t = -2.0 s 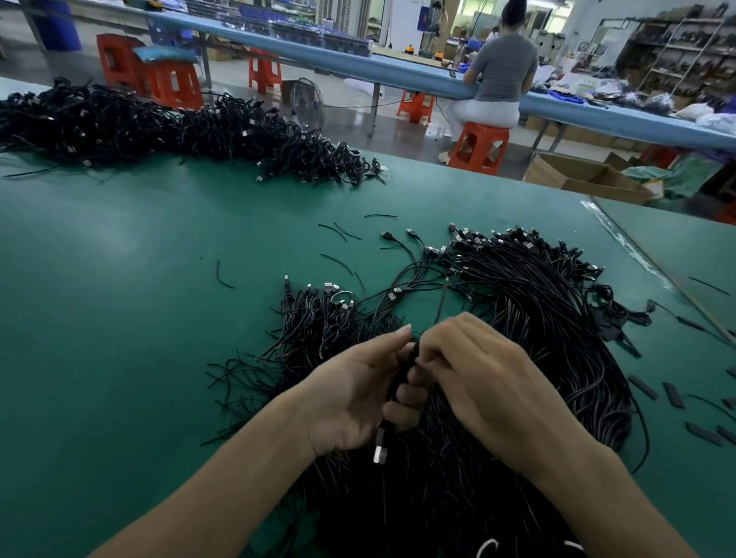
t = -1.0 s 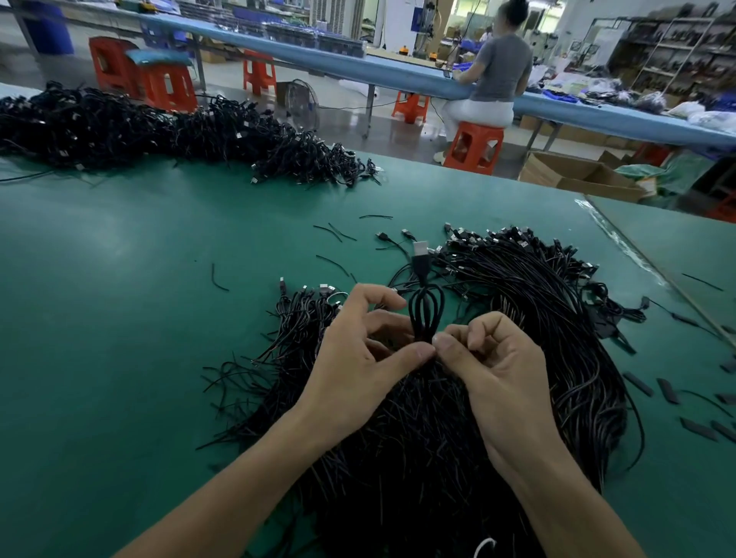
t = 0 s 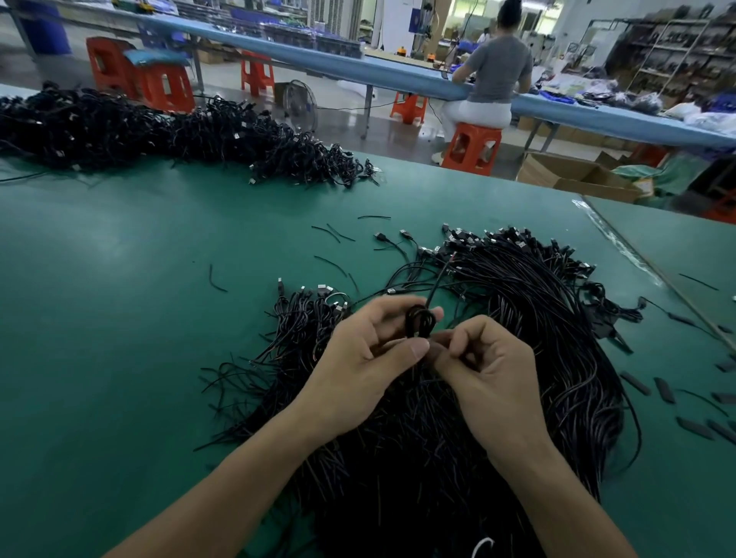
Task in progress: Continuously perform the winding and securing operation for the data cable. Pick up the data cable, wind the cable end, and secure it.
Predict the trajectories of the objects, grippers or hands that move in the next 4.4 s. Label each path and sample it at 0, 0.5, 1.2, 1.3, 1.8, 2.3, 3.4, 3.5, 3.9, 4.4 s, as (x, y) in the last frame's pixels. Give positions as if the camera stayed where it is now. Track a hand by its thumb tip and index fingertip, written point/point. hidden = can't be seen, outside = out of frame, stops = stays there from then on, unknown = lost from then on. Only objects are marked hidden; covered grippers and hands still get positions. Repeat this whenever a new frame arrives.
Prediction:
black USB data cable: (420, 334) (436, 334) (408, 344) (406, 346) (319, 297) hidden hidden hidden hidden hidden
black USB data cable: hidden hidden hidden hidden hidden hidden (320, 327) (322, 307) (431, 337) (434, 312)
left hand: (423, 342)/(423, 297) (421, 355)/(438, 360) (422, 349)/(436, 340) (424, 365)/(437, 345) (315, 311)/(333, 300) (334, 317)/(320, 300) unknown
right hand: (422, 349)/(450, 359) (439, 328)/(464, 345) (414, 358)/(434, 370) (419, 354)/(440, 365) (473, 382)/(476, 374) (465, 369)/(472, 377) (352, 364)/(380, 389) (416, 349)/(426, 373) (491, 349)/(474, 347) (459, 318)/(447, 336)

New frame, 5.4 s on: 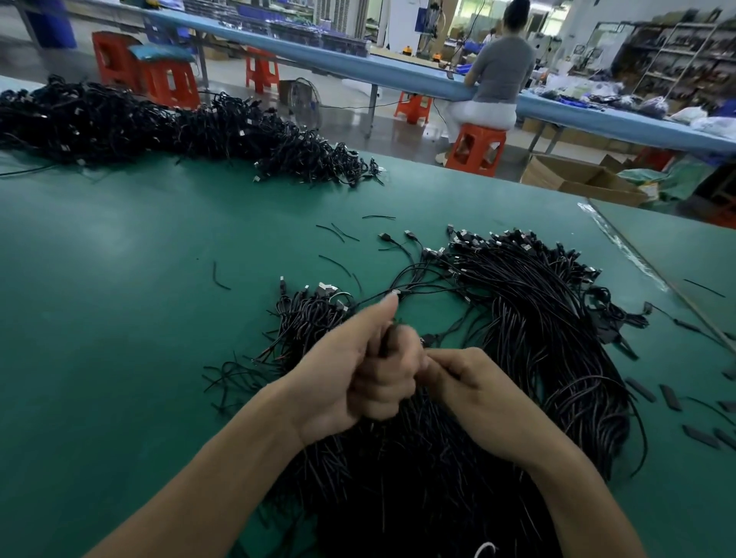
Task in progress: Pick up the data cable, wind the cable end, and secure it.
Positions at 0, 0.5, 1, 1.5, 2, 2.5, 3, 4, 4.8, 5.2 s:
black USB data cable: (391, 343) (409, 364) (368, 353) (388, 371) (361, 348) (390, 375) (392, 392) (358, 365) (358, 333) (399, 360)
left hand: (405, 296)/(406, 368) (414, 340)/(419, 395) (379, 282)/(415, 309) (414, 326)/(398, 408) (361, 282)/(400, 291) (416, 317)/(382, 402) (430, 346)/(407, 400) (370, 302)/(355, 362) (356, 296)/(372, 341) (407, 314)/(413, 384)
right hand: (408, 358)/(405, 395) (405, 356)/(414, 370) (393, 366)/(386, 393) (414, 342)/(419, 348) (380, 389)/(389, 420) (410, 368)/(423, 367) (418, 364)/(429, 374) (433, 378)/(447, 398) (434, 409)/(443, 427) (472, 314)/(469, 312)

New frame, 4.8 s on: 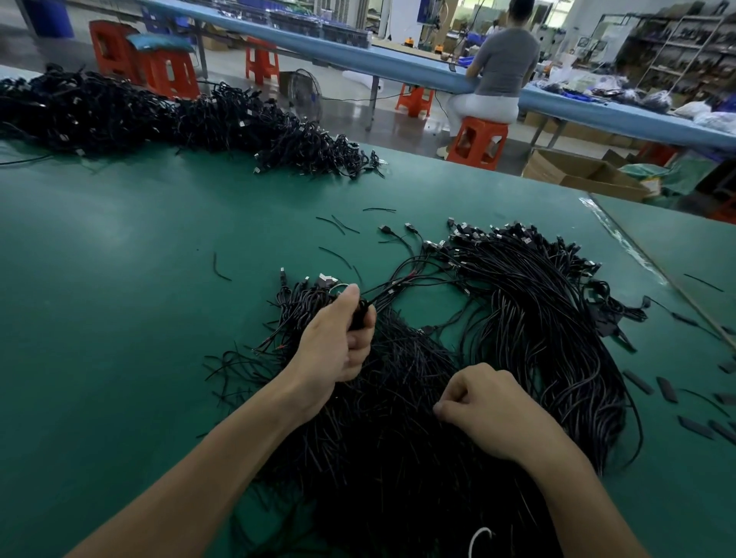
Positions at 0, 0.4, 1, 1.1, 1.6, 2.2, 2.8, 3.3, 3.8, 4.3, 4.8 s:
black USB data cable: (358, 322) (399, 348) (388, 338) (388, 338) (388, 336) (384, 357) (391, 385) (384, 400) (389, 403) (392, 392) (423, 333)
short black twist tie: hidden (440, 311) (369, 324) (368, 325) (361, 323) (370, 328) (384, 358) hidden hidden hidden hidden
left hand: (356, 285)/(372, 330) (407, 303)/(412, 371) (377, 283)/(431, 295) (377, 287)/(429, 298) (387, 296)/(420, 327) (401, 301)/(393, 356) (423, 391)/(412, 380) (411, 453)/(397, 433) (421, 446)/(431, 422) (410, 376)/(430, 373) (436, 351)/(425, 333)
right hand: (433, 398)/(442, 416) (471, 304)/(468, 301) (417, 329)/(409, 327) (413, 335)/(402, 333) (400, 344)/(388, 340) (399, 366)/(393, 364) (403, 366)/(402, 374) (389, 392)/(391, 400) (401, 395)/(399, 398) (429, 362)/(427, 366) (439, 338)/(441, 342)

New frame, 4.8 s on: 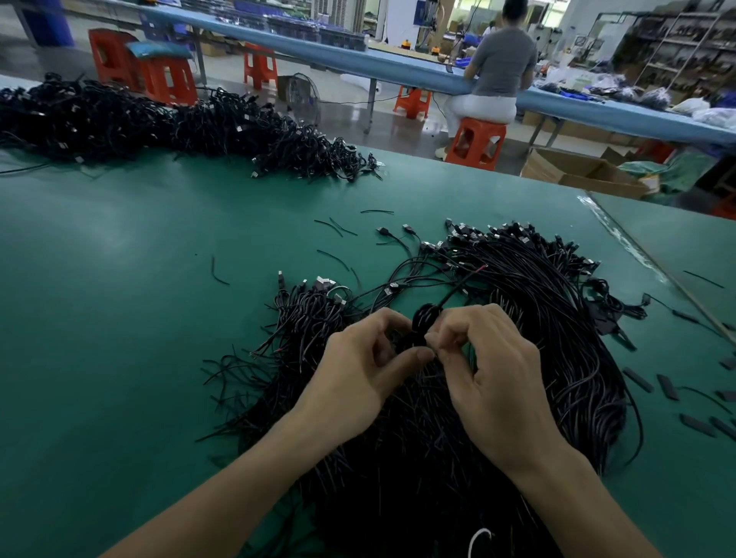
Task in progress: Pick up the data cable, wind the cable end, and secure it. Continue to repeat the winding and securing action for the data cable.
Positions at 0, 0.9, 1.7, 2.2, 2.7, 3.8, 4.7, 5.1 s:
black USB data cable: (419, 334) (428, 329) (416, 361) (398, 329) (411, 335) (319, 311) hidden hidden
black USB data cable: hidden hidden hidden hidden hidden hidden (328, 317) (350, 271)
left hand: (432, 352)/(421, 334) (431, 354)/(411, 327) (439, 356)/(427, 349) (386, 318)/(414, 330) (414, 356)/(428, 324) (339, 313)/(329, 301) unknown
right hand: (435, 339)/(436, 343) (445, 316)/(474, 344) (427, 333)/(460, 355) (409, 334)/(448, 361) (413, 348)/(450, 363) (480, 357)/(489, 375) (314, 346)/(345, 387) (529, 299)/(541, 341)

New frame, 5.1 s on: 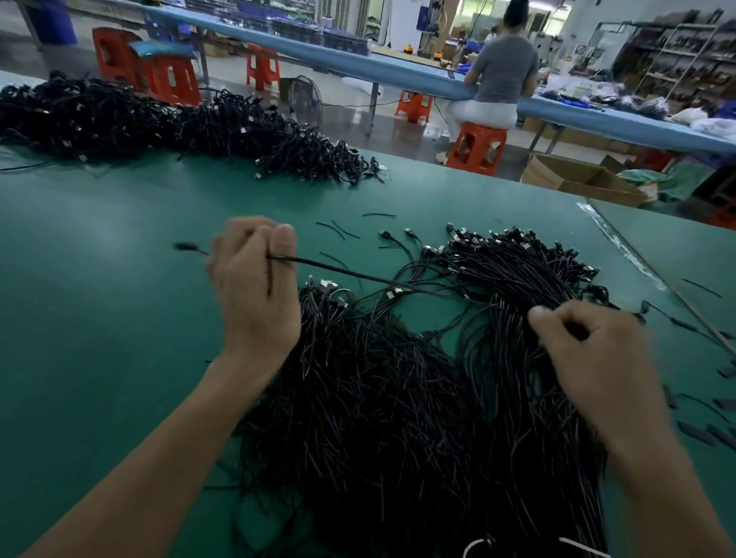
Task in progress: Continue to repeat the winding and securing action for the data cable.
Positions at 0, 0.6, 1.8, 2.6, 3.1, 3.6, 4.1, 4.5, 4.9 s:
black USB data cable: (357, 275) (424, 331) (397, 350) (371, 346) (396, 368) (391, 376) (393, 367) (362, 341) (354, 324)
left hand: (280, 219)/(296, 262) (406, 331)/(380, 359) (423, 308)/(403, 370) (404, 285)/(396, 353) (412, 311)/(419, 353) (424, 315)/(386, 370) (407, 318)/(437, 364) (366, 299)/(372, 355) (354, 284)/(361, 343)
right hand: (533, 305)/(545, 348) (450, 314)/(441, 336) (427, 323)/(424, 359) (432, 312)/(422, 327) (401, 371)/(407, 390) (431, 344)/(436, 349) (411, 337)/(419, 347) (393, 394)/(414, 393) (402, 391)/(408, 400)

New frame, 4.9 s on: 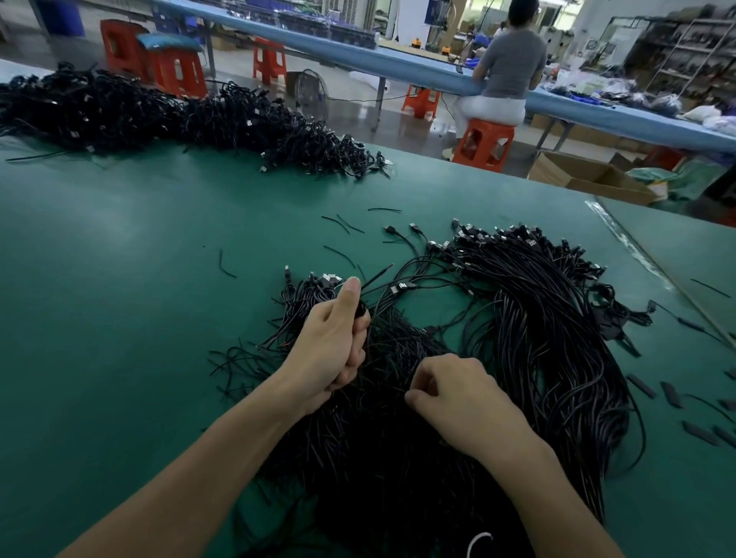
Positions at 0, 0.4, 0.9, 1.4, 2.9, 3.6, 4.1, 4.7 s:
black USB data cable: (358, 316) (387, 336) (383, 329) (378, 322) (392, 398) (395, 399) (404, 394) (398, 399)
short black twist tie: hidden (435, 305) (373, 311) (371, 313) hidden hidden hidden hidden
left hand: (358, 277)/(365, 335) (391, 298)/(396, 349) (372, 276)/(427, 287) (369, 272)/(408, 328) (414, 442)/(401, 432) (415, 445)/(396, 432) (421, 444)/(409, 428) (417, 437)/(407, 421)
right hand: (405, 384)/(410, 393) (435, 309)/(434, 314) (401, 330)/(395, 324) (404, 345)/(395, 337) (402, 403)/(397, 409) (392, 390)/(378, 389) (387, 383)/(390, 371) (401, 406)/(397, 401)

